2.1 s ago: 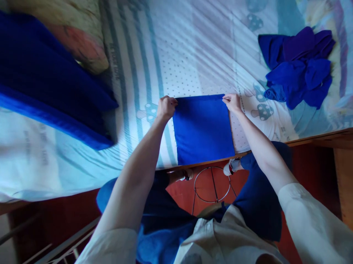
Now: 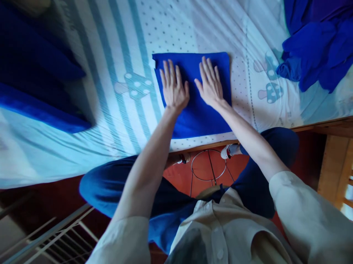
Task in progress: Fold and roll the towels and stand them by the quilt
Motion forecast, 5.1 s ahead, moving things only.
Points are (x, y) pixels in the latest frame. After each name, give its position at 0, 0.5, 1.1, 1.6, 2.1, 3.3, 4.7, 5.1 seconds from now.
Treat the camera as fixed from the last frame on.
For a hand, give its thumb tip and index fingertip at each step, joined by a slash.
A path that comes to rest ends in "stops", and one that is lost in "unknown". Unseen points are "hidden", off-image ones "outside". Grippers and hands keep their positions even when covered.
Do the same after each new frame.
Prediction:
blue square towel: (193, 95) (193, 95) (193, 95) (203, 111) (203, 110) (205, 123) stops
left hand: (187, 82)/(175, 66) (202, 113)/(194, 99) (182, 137)/(172, 124) (178, 144)/(171, 132) (175, 135)/(175, 131) (177, 143)/(176, 138) (174, 138)/(177, 137) (174, 138)/(178, 138)
right hand: (198, 79)/(201, 63) (196, 111)/(193, 96) (220, 127)/(223, 112) (234, 132)/(234, 124) (233, 129)/(232, 127) (233, 134)/(231, 130) (233, 128)/(232, 125) (232, 128)/(231, 127)

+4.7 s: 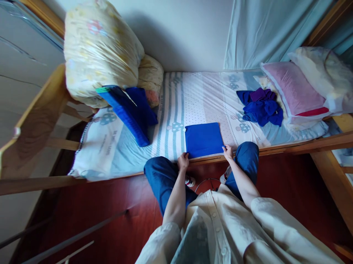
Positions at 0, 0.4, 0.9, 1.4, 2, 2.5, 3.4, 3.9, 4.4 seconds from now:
left hand: (187, 153)/(188, 154) (187, 154)/(188, 156) (187, 153)/(187, 156) (186, 152)/(187, 155) (197, 156)/(197, 151) (189, 158)/(194, 151) (189, 160)/(192, 155) (187, 152)/(187, 150) (185, 152)/(186, 152)
right hand: (222, 147)/(222, 146) (222, 147)/(222, 148) (222, 146)/(222, 147) (223, 145)/(223, 146) (216, 149)/(214, 147) (222, 152)/(216, 147) (223, 153)/(218, 150) (221, 144)/(221, 144) (221, 144)/(221, 148)

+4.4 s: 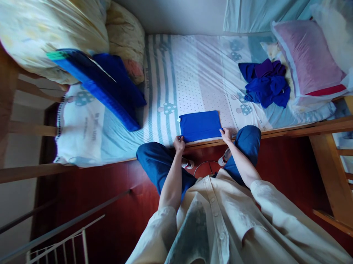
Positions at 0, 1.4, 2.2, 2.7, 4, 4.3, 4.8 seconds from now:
left hand: (181, 136)/(182, 136) (181, 136)/(181, 137) (193, 141)/(191, 133) (186, 141)/(189, 133) (182, 135)/(182, 134) (181, 133)/(181, 133) (181, 136)/(181, 136)
right hand: (220, 128)/(220, 131) (219, 129)/(220, 131) (214, 137)/(211, 132) (221, 134)/(215, 128) (219, 127)/(219, 128) (220, 126)/(220, 128) (220, 128)/(221, 131)

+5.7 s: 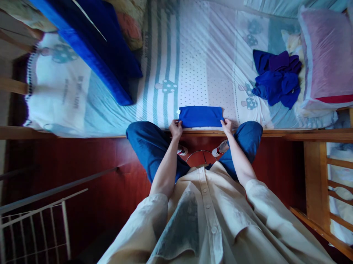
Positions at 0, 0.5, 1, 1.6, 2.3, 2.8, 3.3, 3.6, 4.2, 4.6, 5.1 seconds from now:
left hand: (180, 120)/(179, 120) (184, 123)/(185, 118) (184, 127)/(186, 117) (182, 126)/(187, 119) (180, 124)/(181, 116) (179, 117)/(177, 115) (178, 115)/(177, 116) (179, 116)/(177, 115) (179, 116)/(177, 117) (178, 123)/(177, 126) (185, 111)/(181, 120)
right hand: (221, 119)/(221, 121) (222, 119)/(222, 115) (219, 126)/(216, 117) (221, 123)/(215, 118) (219, 123)/(218, 117) (217, 116)/(219, 118) (217, 114)/(219, 116) (217, 113)/(219, 116) (218, 114)/(219, 116) (220, 120)/(220, 121) (214, 130)/(215, 126)

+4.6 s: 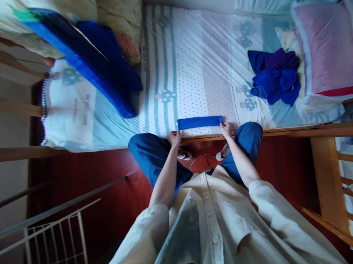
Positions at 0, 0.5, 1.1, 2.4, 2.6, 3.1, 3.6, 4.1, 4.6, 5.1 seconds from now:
blue square towel: (200, 122) (200, 122) (186, 112) (121, 67) (117, 62) (115, 61) (116, 60) (116, 60) (119, 63) (119, 63)
left hand: (179, 130)/(178, 133) (184, 118)/(182, 127) (180, 113)/(178, 111) (146, 89)/(134, 86) (141, 88)/(126, 84) (139, 88)/(126, 86) (140, 89)/(125, 86) (141, 90)/(124, 85) (192, 117)/(192, 104) (197, 125)/(202, 113)
right hand: (220, 123)/(221, 125) (215, 134)/(216, 130) (187, 122)/(186, 103) (86, 55)/(99, 49) (81, 49)/(95, 41) (92, 59)/(102, 47) (99, 59)/(106, 48) (111, 68)/(115, 54) (205, 97)/(209, 91) (253, 93)/(260, 89)

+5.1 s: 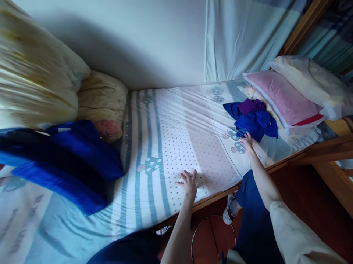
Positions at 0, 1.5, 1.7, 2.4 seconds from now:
long blue towel: (251, 126) (229, 185) (228, 185) (226, 214)
left hand: (191, 186)/(194, 169) (196, 237)/(201, 222) (198, 249)/(204, 230) outside/(189, 254)
right hand: (240, 137)/(244, 131) (209, 249)/(204, 238) (216, 226)/(214, 214) (220, 222)/(217, 224)

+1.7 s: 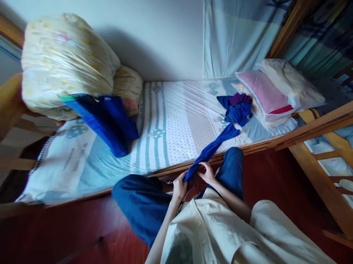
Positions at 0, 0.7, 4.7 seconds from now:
long blue towel: (210, 149) (205, 165) (149, 189)
left hand: (184, 181)/(189, 173) (173, 178)/(177, 177) unknown
right hand: (198, 172)/(197, 164) (200, 167)/(198, 170) (254, 143)/(255, 142)

